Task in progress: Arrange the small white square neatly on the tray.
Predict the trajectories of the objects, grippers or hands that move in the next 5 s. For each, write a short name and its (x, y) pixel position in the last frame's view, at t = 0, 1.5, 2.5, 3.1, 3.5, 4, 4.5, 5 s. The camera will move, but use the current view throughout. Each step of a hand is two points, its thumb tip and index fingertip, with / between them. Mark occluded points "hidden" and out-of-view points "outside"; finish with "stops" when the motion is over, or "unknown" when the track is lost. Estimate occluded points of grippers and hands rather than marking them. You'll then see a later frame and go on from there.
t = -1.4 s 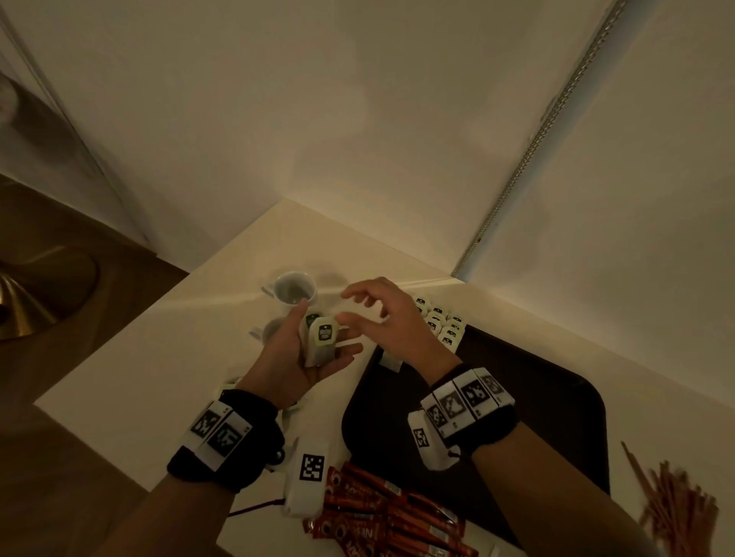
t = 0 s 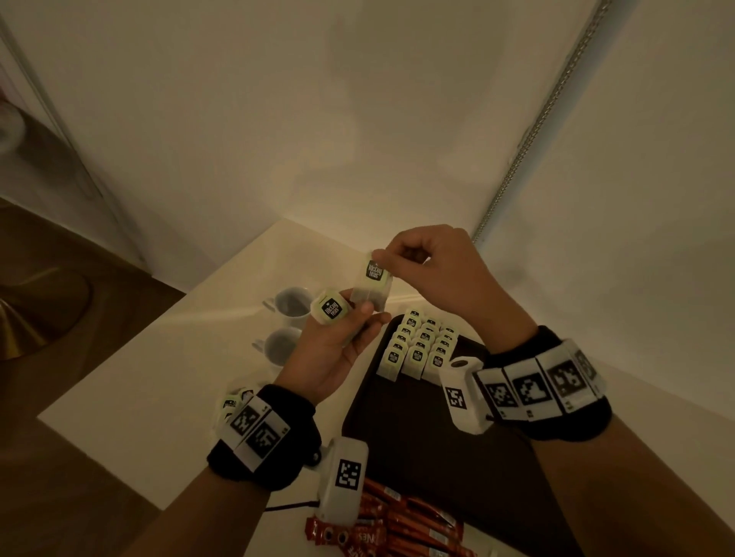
small white tea bag packet: (372, 283) (410, 371) stops
small white tea bag packet: (331, 309) (328, 346) (372, 296) (403, 306) (434, 385) (432, 381) stops
left hand: (374, 306)/(374, 296) (305, 303)/(362, 331) (382, 314)/(391, 301) (366, 340)/(365, 314) (262, 401)/(275, 396) (236, 419)/(252, 417) (240, 407)/(243, 403) (258, 461)/(240, 425)
right hand: (374, 250)/(382, 268) (403, 323)/(402, 321) (366, 266)/(367, 268) (407, 281)/(410, 283) (444, 376)/(439, 371) (442, 369)/(439, 366) (405, 379)/(403, 374) (363, 463)/(354, 461)

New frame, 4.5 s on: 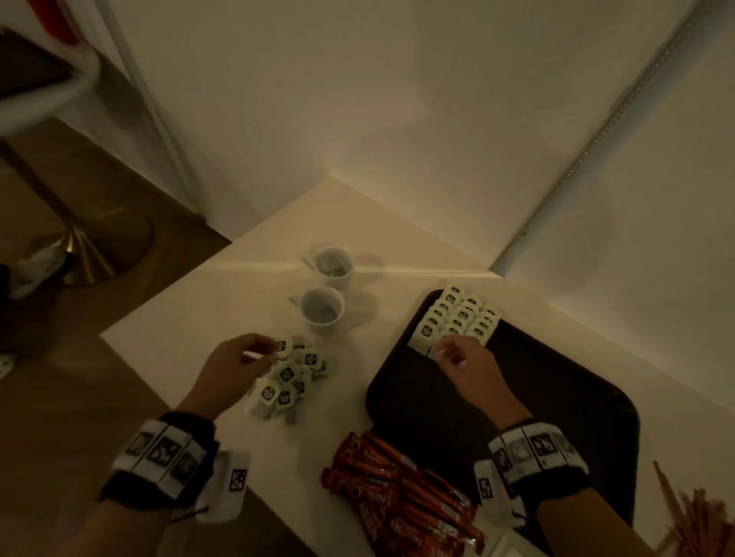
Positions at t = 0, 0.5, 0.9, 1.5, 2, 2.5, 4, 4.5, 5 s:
small white tea bag packet: hidden hidden hidden (371, 343) (388, 330) (418, 305) (437, 260) (435, 332) (417, 347)
small white tea bag packet: hidden hidden hidden (360, 319) (366, 320) (364, 320) (403, 293) (356, 288) (352, 289)
left hand: (271, 356)/(275, 352) (284, 407)/(271, 372) (290, 398)/(285, 384) (355, 338)/(362, 324) (388, 319)/(391, 319) (382, 279)/(384, 282) (436, 279)/(439, 275) (343, 251)/(377, 266) (329, 251)/(374, 267)
right hand: (436, 355)/(435, 349) (383, 428)/(375, 425) (361, 412)/(353, 407) (372, 327)/(367, 321) (380, 321)/(380, 311) (417, 290)/(415, 291) (445, 231)/(445, 236) (443, 324)/(441, 321) (430, 338)/(431, 337)

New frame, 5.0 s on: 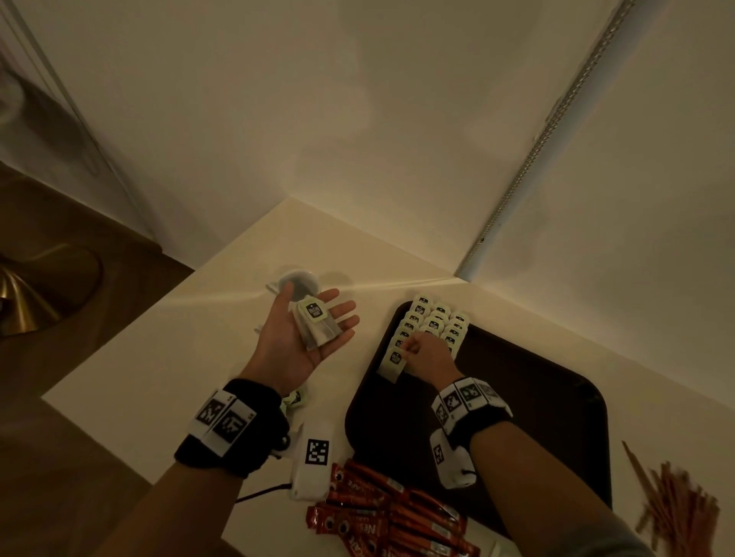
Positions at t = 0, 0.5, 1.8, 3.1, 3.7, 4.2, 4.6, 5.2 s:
small white tea bag packet: (318, 319) (346, 320) (386, 276) (410, 377) (413, 370) stops
small white tea bag packet: (304, 327) (330, 325) (339, 302) (320, 321) (342, 330) (380, 296) (383, 285) (444, 371)
left hand: (291, 281)/(340, 291) (318, 271)/(371, 292) (375, 293)/(380, 284) (301, 279)/(349, 289) (313, 277)/(371, 303) (380, 295)/(385, 288) (382, 300)/(388, 294) (283, 385)/(292, 382)
right hand: (405, 352)/(405, 351) (337, 312)/(337, 292) (391, 241)/(386, 245) (422, 364)/(422, 363) (396, 302)/(396, 296) (376, 273)/(376, 271) (387, 255)/(388, 259) (452, 358)/(446, 351)

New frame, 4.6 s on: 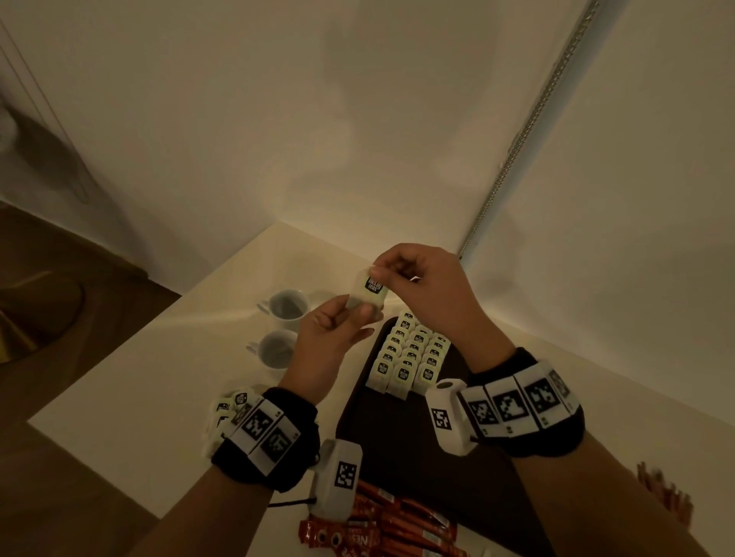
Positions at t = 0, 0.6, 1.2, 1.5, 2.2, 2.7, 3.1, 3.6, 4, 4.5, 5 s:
small white tea bag packet: (369, 294) (429, 379) (421, 392) stops
small white tea bag packet: hidden hidden hidden hidden hidden hidden (274, 402) (306, 368) (342, 339) (379, 309) (380, 316)
small white tea bag packet: hidden hidden hidden hidden hidden hidden hidden hidden (323, 339) (338, 318) (345, 315)
left hand: (368, 309)/(374, 305) (276, 396)/(285, 393) (222, 441)/(236, 438) (239, 439)/(241, 424) (265, 420)/(259, 418) (278, 409)/(273, 409) (276, 406)/(269, 402) (307, 350)/(307, 333) (324, 294)/(368, 315) (355, 295)/(362, 295) (370, 294)/(376, 300)
right hand: (372, 269)/(373, 271) (436, 367)/(430, 361) (431, 381)/(430, 377) (417, 370)/(423, 361) (420, 461)/(413, 456) (417, 462)/(410, 455) (348, 421)/(343, 415) (308, 360)/(299, 340) (339, 329)/(338, 306) (371, 287)/(371, 288) (367, 283)/(380, 292)

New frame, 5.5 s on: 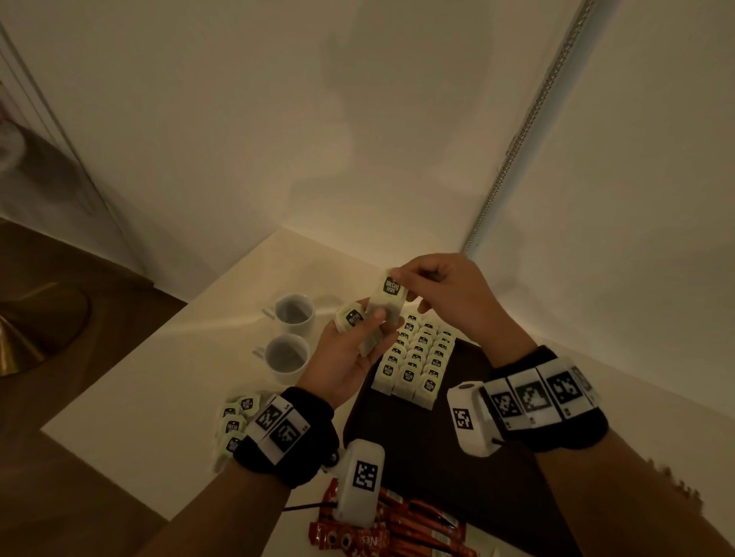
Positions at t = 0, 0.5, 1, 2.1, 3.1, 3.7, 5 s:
small white tea bag packet: (388, 296) (397, 315) (379, 400) (381, 388) stops
small white tea bag packet: (354, 320) (325, 334) (310, 339) (365, 320) (383, 302) (398, 309) (401, 396)
small white tea bag packet: hidden hidden (299, 348) (334, 333) (350, 326) (344, 339) (343, 348)
left hand: (381, 310)/(385, 303) (347, 317)/(349, 313) (293, 305)/(327, 313) (353, 314)/(364, 309) (376, 309)/(383, 303) (347, 303)/(364, 307) (330, 301)/(375, 326)
right hand: (393, 269)/(390, 277) (407, 296)/(403, 296) (384, 386)/(384, 382) (371, 305)/(369, 304) (389, 276)/(383, 270) (407, 291)/(402, 288) (350, 333)/(347, 320)

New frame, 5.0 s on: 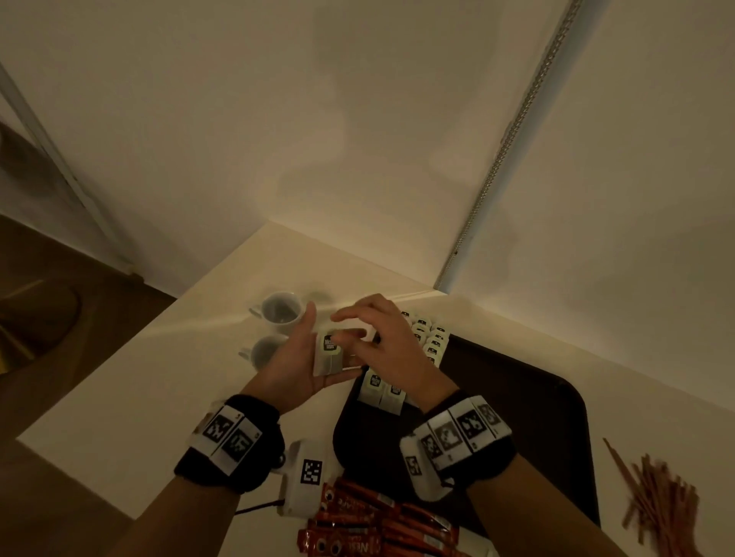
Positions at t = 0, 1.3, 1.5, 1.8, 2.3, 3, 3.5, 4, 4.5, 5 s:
small white tea bag packet: (328, 351) (356, 312) (354, 311) (361, 312) (417, 415) (416, 402) (409, 409) stops
bunch of white tea bag packets: hidden hidden hidden hidden hidden (228, 419) (228, 419) (223, 425) (283, 347) (321, 337)
left hand: (314, 302)/(362, 328) (360, 333)/(371, 318) (363, 329)/(370, 313) (366, 331)/(369, 314) (266, 399)/(277, 396) (218, 433)/(236, 430) (218, 428)/(206, 403) (213, 436)/(195, 425) (275, 344)/(272, 332) (307, 318)/(319, 317)
right hand: (336, 336)/(333, 321) (366, 281)/(357, 276) (362, 280)/(354, 275) (371, 286)/(367, 288) (424, 397)/(421, 395) (423, 382)/(425, 379) (435, 460)/(427, 455) (440, 473)/(432, 465) (312, 376)/(311, 362) (331, 344)/(319, 316)

